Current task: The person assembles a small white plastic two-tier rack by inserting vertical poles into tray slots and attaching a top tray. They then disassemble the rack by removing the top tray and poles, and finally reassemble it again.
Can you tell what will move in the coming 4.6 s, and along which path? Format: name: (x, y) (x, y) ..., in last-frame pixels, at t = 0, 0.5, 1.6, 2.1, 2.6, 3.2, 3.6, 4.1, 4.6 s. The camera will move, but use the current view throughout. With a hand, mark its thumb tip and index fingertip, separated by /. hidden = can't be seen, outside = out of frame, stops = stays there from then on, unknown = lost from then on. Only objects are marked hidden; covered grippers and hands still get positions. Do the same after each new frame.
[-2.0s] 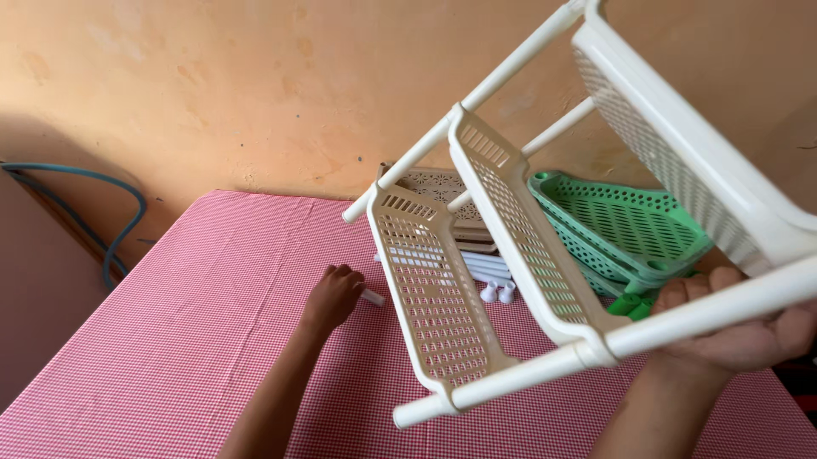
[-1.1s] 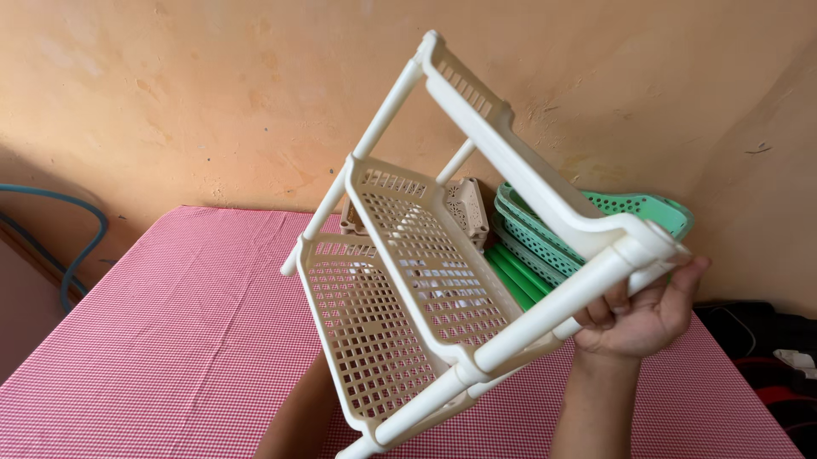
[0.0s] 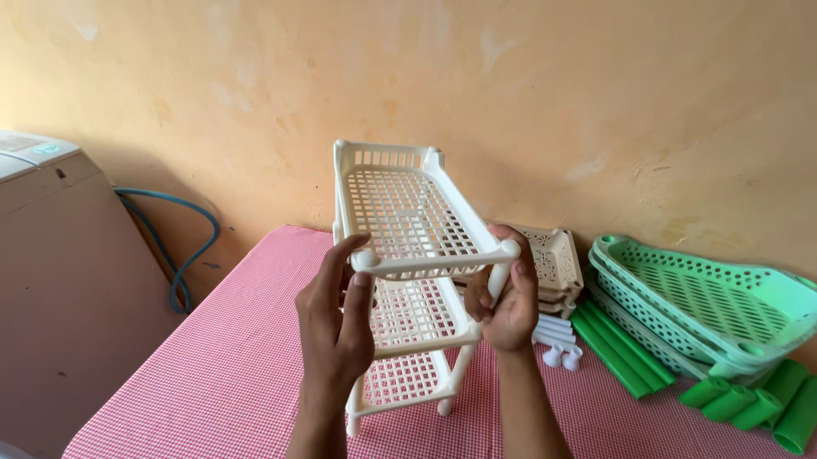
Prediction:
white plastic tiered rack: (408, 280) (423, 280) (420, 285) (419, 285) (413, 279) (412, 281) (406, 281) (396, 281) (366, 263)
left hand: (361, 269)/(365, 234) (364, 271)/(367, 243) (371, 281)/(370, 250) (365, 276)/(365, 246) (363, 272)/(363, 274) (360, 273)/(367, 284) (349, 268)/(364, 303) (354, 288)/(383, 289) (416, 286)/(417, 263)
right hand: (523, 262)/(493, 235) (525, 276)/(498, 248) (536, 269)/(502, 245) (529, 266)/(506, 251) (517, 272)/(487, 285) (516, 277)/(488, 294) (505, 279)/(479, 296) (502, 272)/(493, 264) (443, 344)/(466, 277)

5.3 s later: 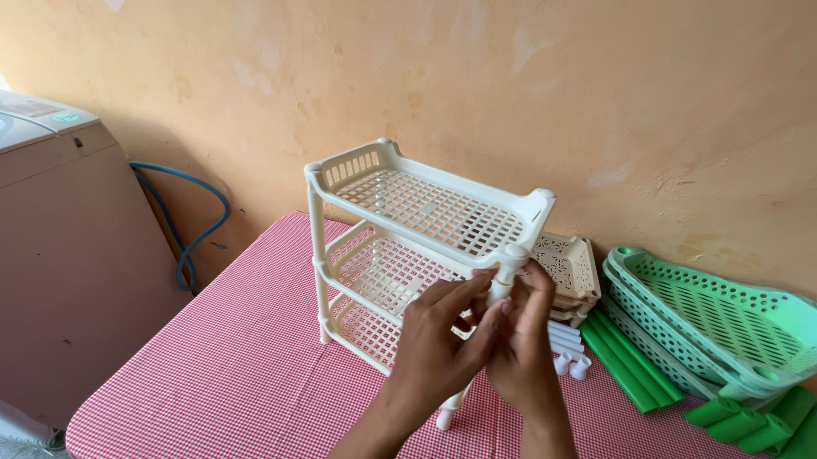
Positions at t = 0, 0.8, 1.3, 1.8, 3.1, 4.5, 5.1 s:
white plastic tiered rack: (408, 274) (394, 292) (404, 300) (438, 305) (394, 264) (399, 272) (373, 271)
left hand: (496, 308)/(486, 276) (304, 268)/(309, 246) (456, 414)/(437, 339) (384, 340)/(363, 306) (364, 248)/(346, 222) (349, 246)/(350, 250) (426, 286)/(414, 273)
right hand: (484, 304)/(518, 261) (558, 280)/(558, 248) (526, 167)/(491, 178) (516, 171)/(491, 171) (520, 242)/(493, 218) (499, 230)/(473, 234) (532, 214)/(499, 229)

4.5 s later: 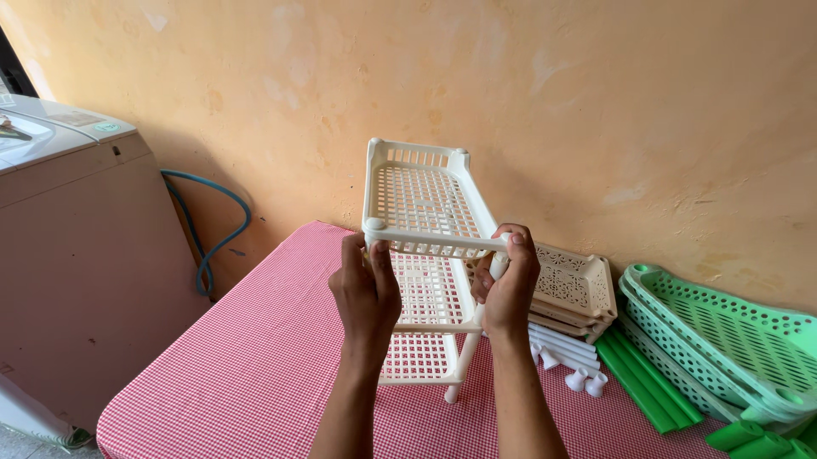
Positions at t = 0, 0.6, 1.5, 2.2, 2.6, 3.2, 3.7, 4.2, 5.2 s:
white plastic tiered rack: (424, 270) (400, 268) (423, 310) (421, 314) (378, 263) (428, 279) (454, 303) (447, 307) (449, 281)
left hand: (379, 243)/(379, 248) (453, 282)/(441, 270) (328, 220)/(319, 202) (315, 230)/(321, 219) (317, 247)/(311, 245) (524, 341)/(491, 291) (390, 290)/(367, 269) (375, 258)/(392, 239) (400, 251)/(415, 243)
right hand: (520, 235)/(495, 239) (550, 223)/(519, 236) (581, 220)/(544, 223) (564, 204)/(529, 202) (569, 192)/(524, 192) (571, 185)/(544, 186) (568, 191)/(551, 188) (551, 185)/(531, 186) (568, 269)/(531, 246)

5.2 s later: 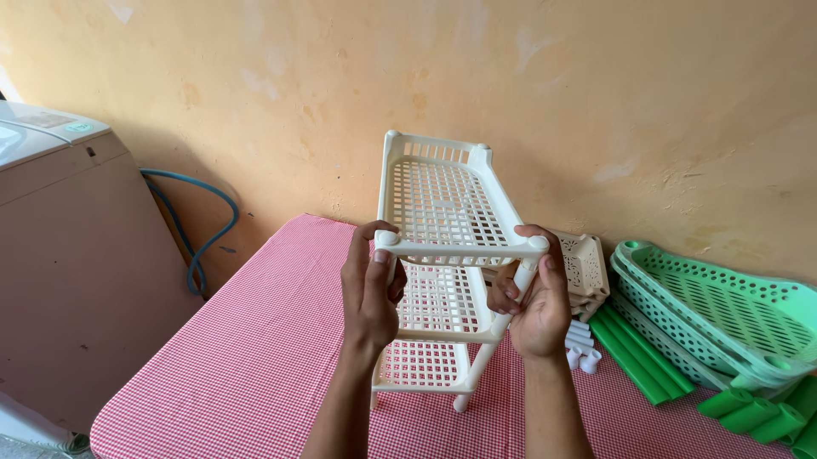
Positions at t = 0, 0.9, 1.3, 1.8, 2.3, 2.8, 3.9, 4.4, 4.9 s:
white plastic tiered rack: (437, 274) (439, 272) (439, 271) (417, 272) (395, 278) (410, 289) (390, 285) (427, 312) (445, 321)
left hand: (384, 247)/(399, 237) (392, 247)/(402, 233) (390, 241)/(397, 217) (438, 273)/(401, 214) (474, 294)/(456, 240) (414, 271)/(385, 217) (308, 292)/(304, 269) (336, 267)/(335, 226) (361, 269)/(384, 229)
right hand: (555, 255)/(517, 232) (557, 253)/(520, 238) (555, 253)/(519, 239) (571, 225)/(520, 224) (548, 212)/(515, 189) (567, 227)/(547, 202) (589, 198)/(528, 231) (573, 179)/(522, 185) (578, 179)/(532, 183)

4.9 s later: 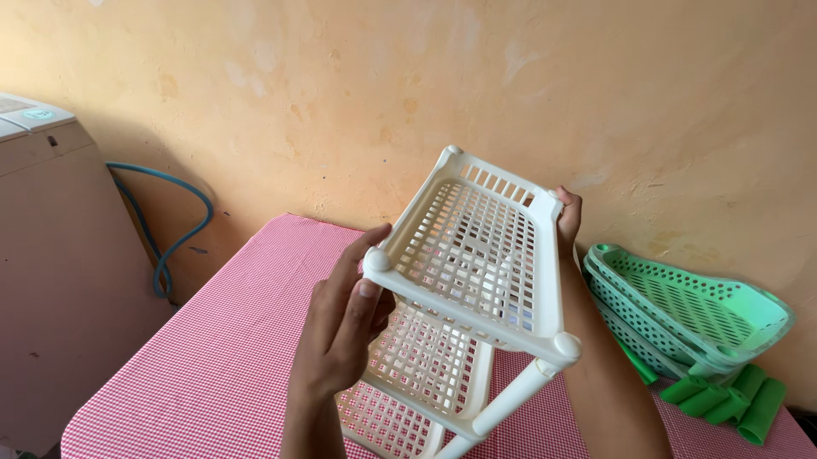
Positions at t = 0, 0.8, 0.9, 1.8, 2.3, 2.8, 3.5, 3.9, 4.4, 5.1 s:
white plastic tiered rack: (440, 325) (451, 326) (451, 327) (459, 342) (456, 342) (451, 345) (478, 361) (454, 295) (444, 286) (443, 290)
left hand: (370, 275)/(389, 235) (384, 266)/(402, 241) (382, 267)/(402, 241) (401, 168)/(425, 183) (414, 162)/(424, 179) (409, 170)/(424, 178) (377, 324)/(404, 285) (401, 262)/(411, 232) (389, 245)/(402, 225) (390, 251)/(374, 216)
right hand: (562, 188)/(519, 191) (561, 192)/(530, 191) (556, 190)/(524, 186) (531, 191)/(500, 185) (522, 184)/(490, 180) (522, 193)/(503, 190) (608, 357)/(549, 373) (556, 268)/(517, 292) (537, 255)/(507, 293) (533, 269)/(504, 297)

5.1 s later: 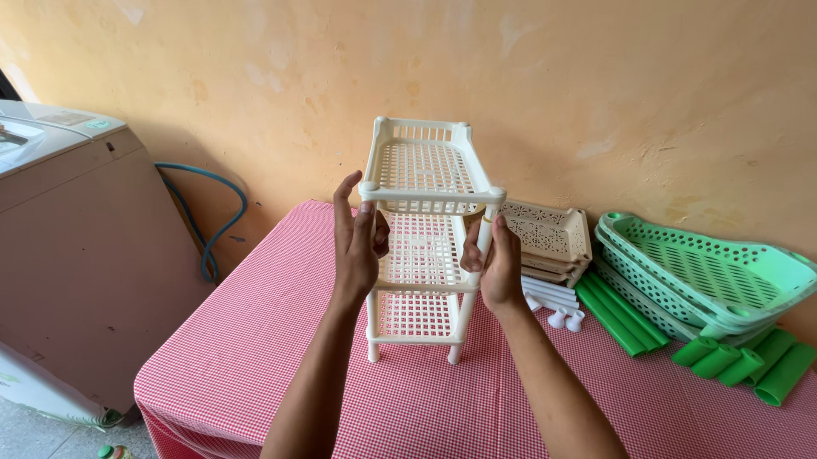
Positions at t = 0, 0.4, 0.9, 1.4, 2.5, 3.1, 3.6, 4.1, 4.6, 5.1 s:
white plastic tiered rack: (421, 240) (422, 239) (406, 246) (368, 252) (379, 238) (406, 232) (403, 232) (407, 236) stops
left hand: (369, 204)/(359, 177) (378, 225)/(367, 192) (426, 271)/(408, 229) (229, 217)/(237, 199) (462, 251)/(400, 210) (500, 254)/(467, 212) (441, 277)/(430, 258) (364, 213)/(347, 190) (366, 212)/(350, 204) (365, 210)/(359, 210)
right hand: (503, 217)/(480, 246) (411, 312)/(433, 281) (418, 307)/(429, 300) (451, 285)/(455, 262) (448, 216)/(438, 205) (490, 203)/(464, 209) (486, 210)/(448, 227) (490, 207)/(469, 241) (494, 201)/(472, 242) (507, 212)/(469, 241)

